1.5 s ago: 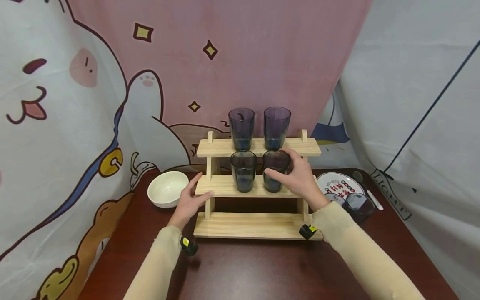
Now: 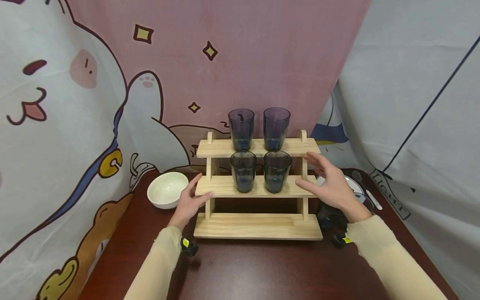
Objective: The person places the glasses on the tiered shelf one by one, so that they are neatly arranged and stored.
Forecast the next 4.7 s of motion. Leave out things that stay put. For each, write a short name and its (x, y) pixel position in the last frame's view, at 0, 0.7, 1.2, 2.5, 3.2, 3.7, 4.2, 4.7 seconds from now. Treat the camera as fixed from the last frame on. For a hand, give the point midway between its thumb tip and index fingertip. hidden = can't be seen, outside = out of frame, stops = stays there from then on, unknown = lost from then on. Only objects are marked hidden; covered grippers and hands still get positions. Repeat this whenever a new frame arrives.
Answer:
dark translucent glass: (355, 209) (355, 209) (355, 209) (362, 213) (370, 208) (339, 203) (309, 204) (285, 209)
right hand: (307, 166) (348, 184) (363, 199) (372, 204) (380, 195) (346, 191) (314, 194) (288, 199)

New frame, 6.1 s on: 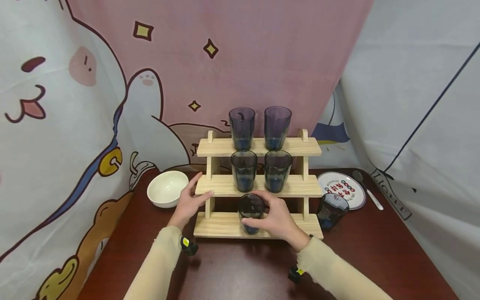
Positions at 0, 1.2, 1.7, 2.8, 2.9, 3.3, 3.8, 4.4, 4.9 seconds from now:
dark translucent glass: (331, 212) (331, 212) (331, 212) (331, 212) (331, 212) (331, 212) (332, 211) (334, 213) (345, 212)
right hand: (251, 207) (247, 207) (261, 209) (323, 207) (329, 205) (338, 199) (339, 204) (339, 205) (351, 204)

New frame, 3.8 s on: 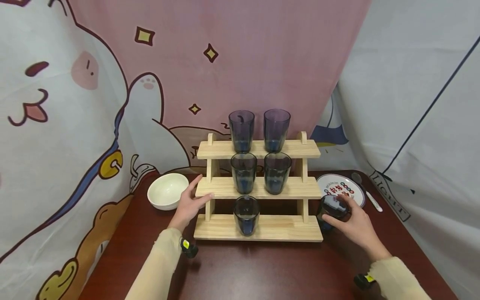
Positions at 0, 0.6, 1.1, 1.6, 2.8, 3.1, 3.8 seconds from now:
dark translucent glass: (331, 212) (333, 214) (344, 213) (330, 212) (291, 215) (287, 215) (281, 216)
right hand: (338, 205) (338, 207) (350, 205) (335, 203) (294, 207) (291, 208) (283, 209)

